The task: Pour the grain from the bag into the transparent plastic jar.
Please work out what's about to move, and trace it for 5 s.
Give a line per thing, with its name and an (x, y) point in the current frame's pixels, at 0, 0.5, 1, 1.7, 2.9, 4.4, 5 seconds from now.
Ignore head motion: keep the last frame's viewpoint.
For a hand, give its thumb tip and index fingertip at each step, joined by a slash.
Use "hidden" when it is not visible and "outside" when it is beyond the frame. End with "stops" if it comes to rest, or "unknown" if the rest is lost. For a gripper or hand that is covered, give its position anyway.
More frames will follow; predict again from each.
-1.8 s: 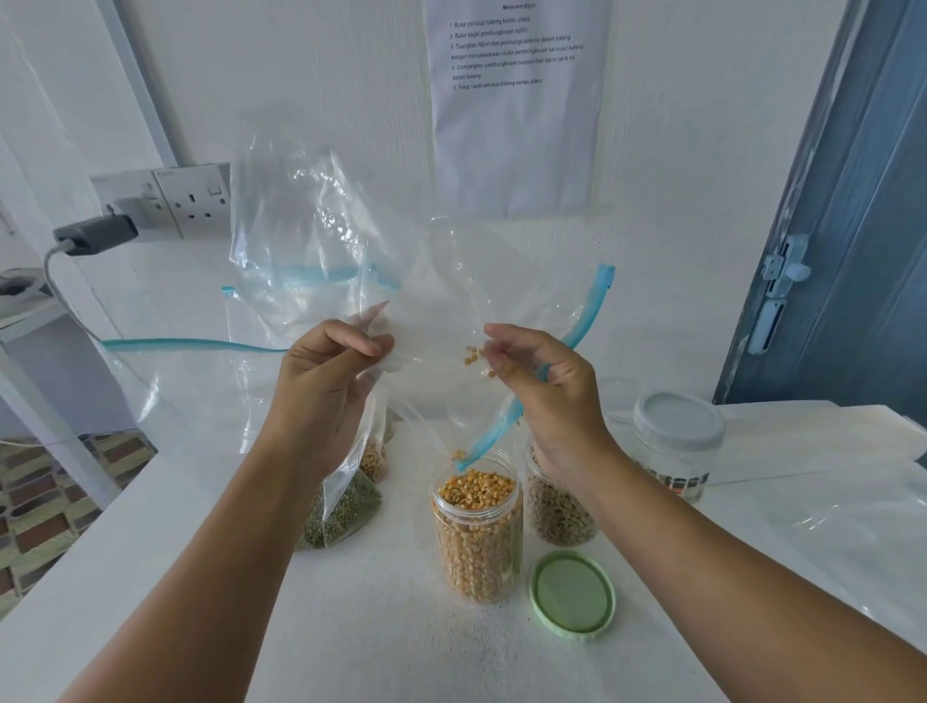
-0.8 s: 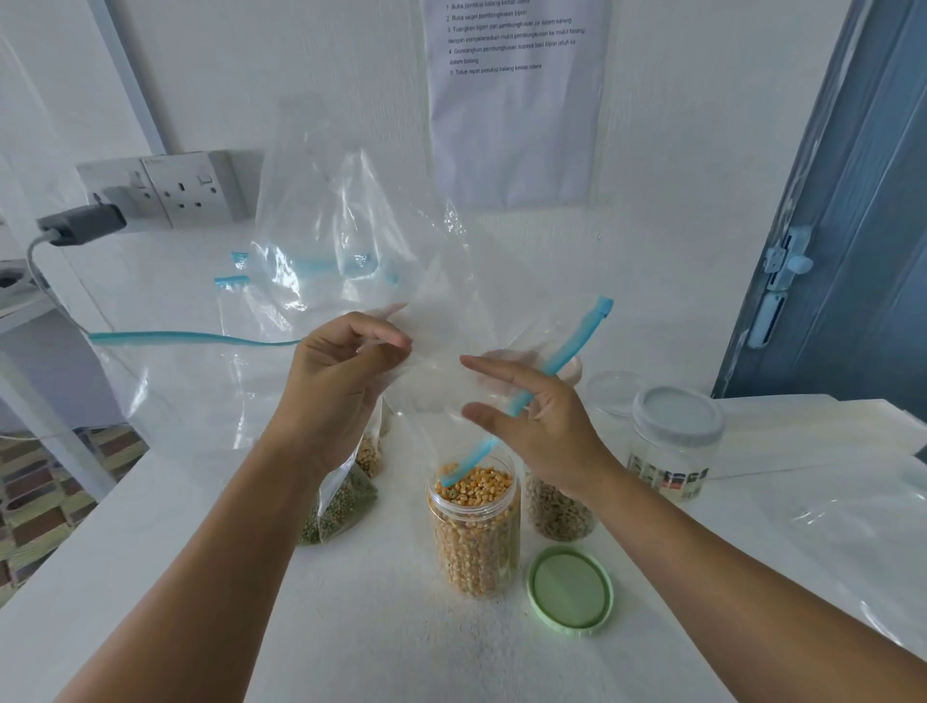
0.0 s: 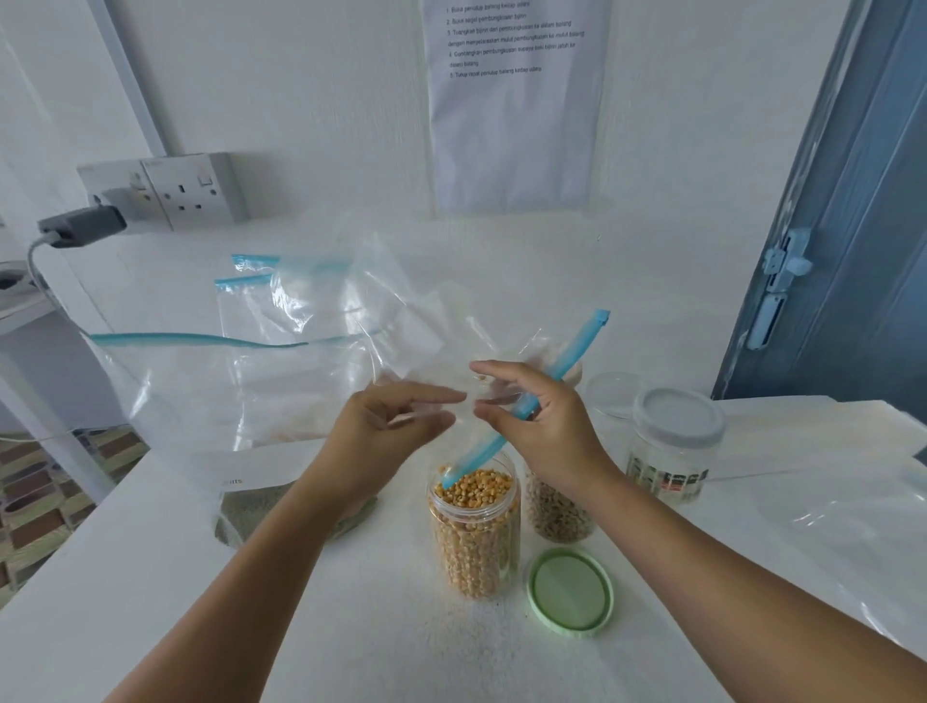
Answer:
clear zip bag with blue seal: (435, 348) (444, 338) (444, 337) (446, 340) (427, 278) (421, 293) (420, 282)
left hand: (446, 416)/(458, 396) (458, 425)/(472, 396) (449, 435)/(472, 439) (444, 434)/(466, 439) (390, 306)/(375, 299) (372, 326)/(338, 336) (384, 318)/(347, 325)
right hand: (479, 406)/(475, 362) (488, 402)/(481, 363) (488, 396)/(483, 360) (494, 396)/(491, 363) (495, 408)/(483, 382) (484, 412)/(486, 374) (468, 434)/(487, 362)

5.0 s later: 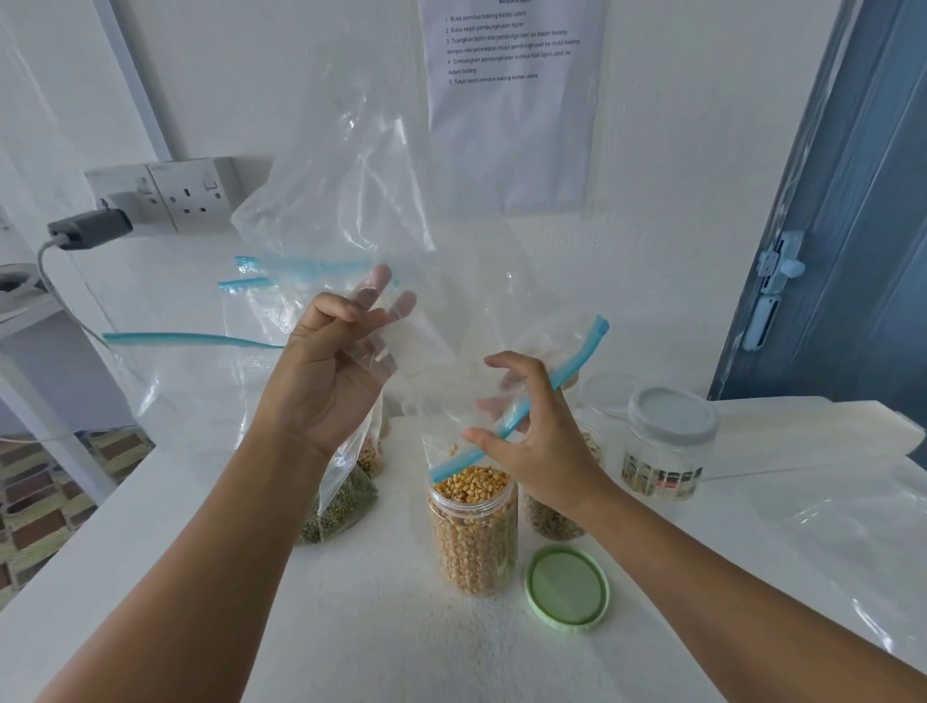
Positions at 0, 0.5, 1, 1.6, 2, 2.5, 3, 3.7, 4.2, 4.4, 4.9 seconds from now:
clear zip bag with blue seal: (420, 283) (427, 270) (429, 271) (437, 262) (439, 257) (449, 249) (448, 244) (443, 255) (438, 258) (435, 259) (432, 310)
left hand: (385, 318)/(350, 324) (395, 311)/(365, 319) (401, 306)/(371, 314) (402, 298)/(391, 297) (392, 299)/(395, 295) (403, 288)/(404, 282) (402, 286)/(405, 284) (407, 287)/(411, 274) (402, 295)/(402, 279) (402, 295)/(399, 280) (378, 298)/(380, 275)
right hand: (467, 431)/(485, 361) (466, 425)/(496, 355) (471, 424)/(502, 352) (476, 423)/(506, 346) (490, 424)/(517, 353) (483, 428)/(521, 348) (481, 425)/(505, 354) (482, 420)/(495, 355) (487, 416)/(486, 360) (473, 419)/(482, 362) (534, 380)/(514, 351)

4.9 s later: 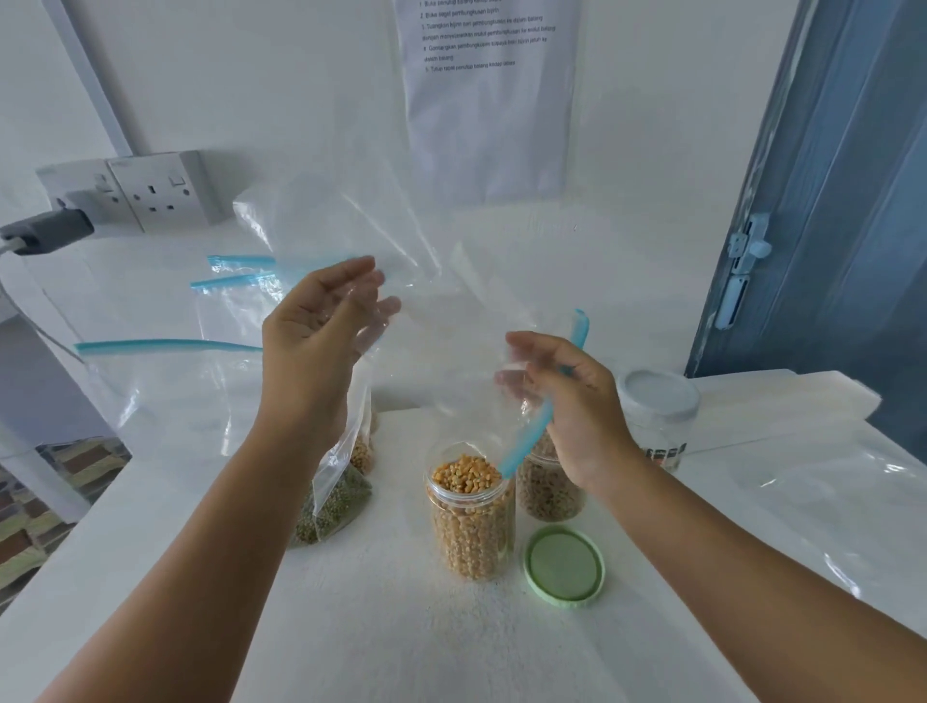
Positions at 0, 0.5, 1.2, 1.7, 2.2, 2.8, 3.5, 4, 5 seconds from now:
clear zip bag with blue seal: (423, 304) (428, 291) (400, 303) (393, 284) (394, 282) (396, 289) (413, 283) (409, 287) (447, 327)
left hand: (368, 295)/(369, 271) (372, 299)/(363, 295) (341, 309)/(316, 313) (334, 307)/(306, 306) (342, 305)/(320, 309) (336, 304)/(309, 306) (363, 311)/(346, 314) (368, 298)/(355, 291) (376, 335)/(381, 302)
right hand: (526, 369)/(507, 342) (507, 377)/(498, 329) (493, 391)/(478, 336) (478, 383)/(483, 309) (487, 387)/(475, 331) (475, 421)/(481, 328) (474, 417)/(491, 337) (473, 405)/(482, 335) (544, 343)/(532, 315)

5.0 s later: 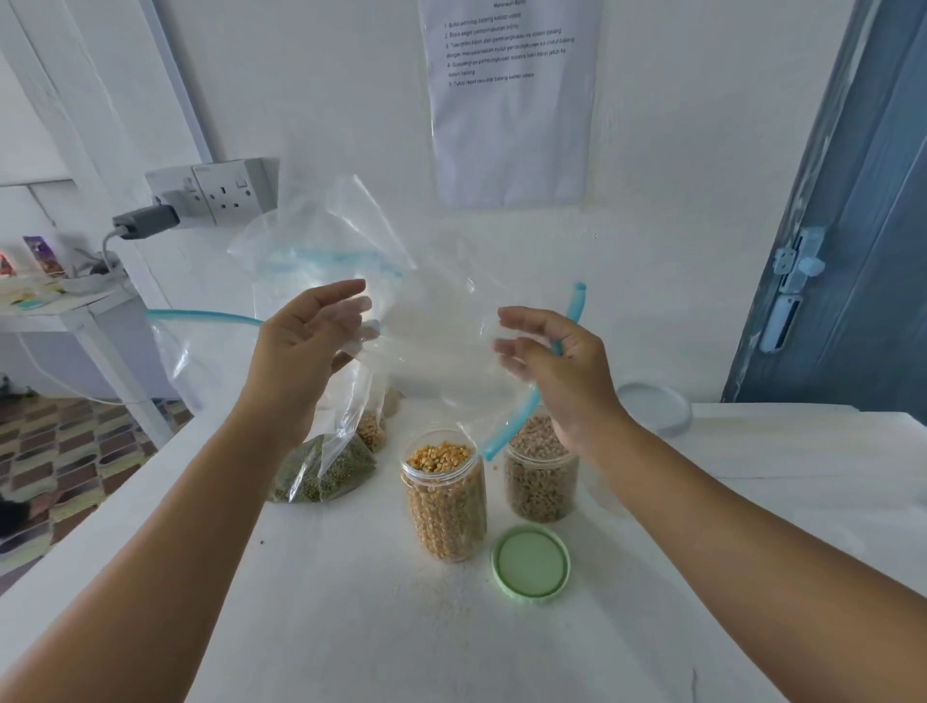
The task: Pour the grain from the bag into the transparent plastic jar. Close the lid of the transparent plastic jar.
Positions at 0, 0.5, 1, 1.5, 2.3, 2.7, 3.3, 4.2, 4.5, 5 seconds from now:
clear zip bag with blue seal: (420, 319) (565, 359) (800, 456) outside outside outside outside (892, 608) (875, 588) outside
left hand: (356, 321)/(363, 292) (541, 393)/(580, 341) (860, 312)/(866, 345) outside (817, 430)/(822, 409) (825, 517)/(829, 504) (763, 449)/(783, 408) (725, 426)/(750, 368) (729, 450)/(749, 402) (918, 529)/(858, 441)
right hand: (517, 343)/(502, 314) (703, 314)/(677, 287) outside outside outside outside (892, 521)/(859, 479) (835, 518)/(804, 476) (823, 503)/(796, 483) outside/(893, 504)

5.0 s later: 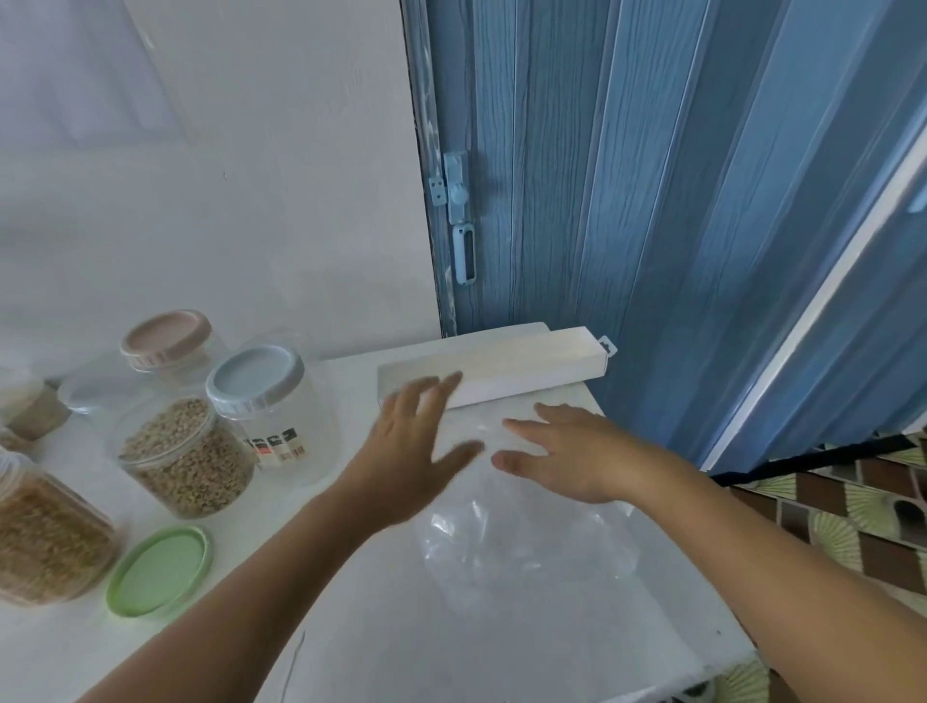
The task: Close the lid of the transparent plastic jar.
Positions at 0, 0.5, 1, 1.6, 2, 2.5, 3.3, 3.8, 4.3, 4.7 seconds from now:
clear zip bag with blue seal: (521, 500) (509, 504) (507, 503) (511, 463) stops
green jar lid: (159, 571) (159, 571) (159, 571) (159, 571) (159, 571) (88, 533) (122, 577) (137, 578) stops
left hand: (483, 443)/(457, 368) (512, 552)/(474, 456) (486, 509)/(455, 441) outside outside outside outside outside outside outside
right hand: (496, 452)/(503, 416) (506, 512)/(519, 441) (499, 510)/(510, 436) (123, 632)/(168, 516) (79, 653)/(160, 513) (34, 609)/(69, 453) (32, 653)/(107, 525) (114, 518)/(155, 477) (139, 503)/(119, 515) (133, 491)/(135, 503)

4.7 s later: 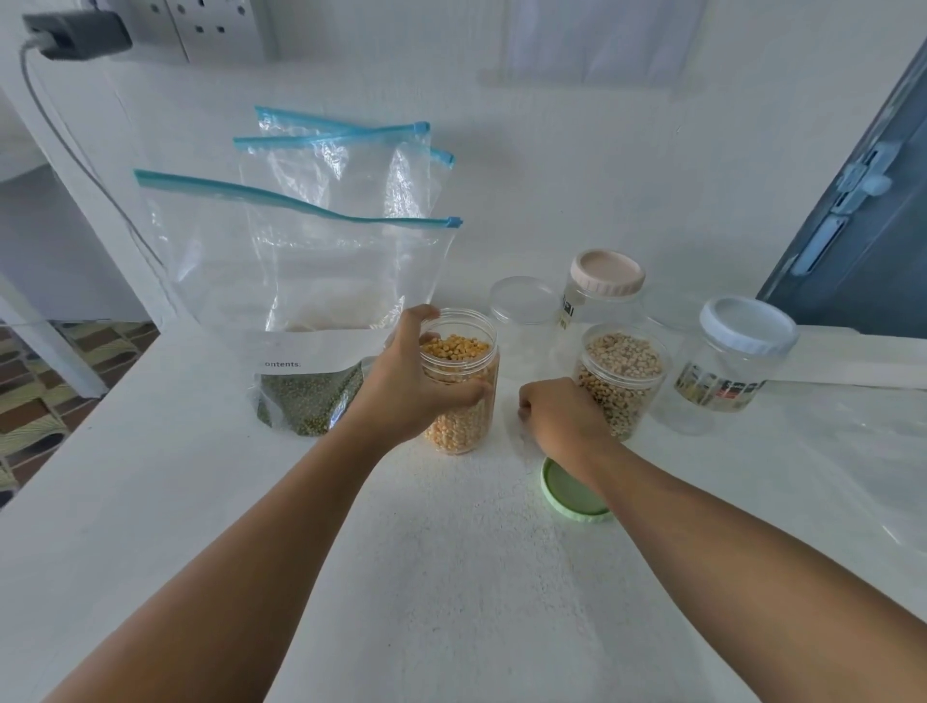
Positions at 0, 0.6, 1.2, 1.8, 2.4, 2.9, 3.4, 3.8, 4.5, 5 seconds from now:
green jar lid: (578, 488) (578, 488) (578, 488) (567, 484) (551, 320) (486, 341) (477, 354) stops
single yellow grain: hidden (510, 318) (477, 326) hidden hidden hidden hidden hidden hidden hidden
left hand: (492, 393)/(443, 310) (496, 394)/(444, 310) (496, 392)/(444, 313) (485, 394)/(442, 316) (487, 397)/(444, 317) (512, 426)/(468, 337) (512, 430)/(476, 343) (506, 428)/(477, 343) stops
right hand: (543, 406)/(536, 418) (523, 317)/(516, 325) (479, 326)/(470, 337) (579, 536)/(533, 440) (542, 356)/(578, 283) (495, 384)/(527, 324) (493, 400)/(486, 311) (484, 400)/(477, 288) (479, 392)/(475, 281) (473, 405)/(486, 289)

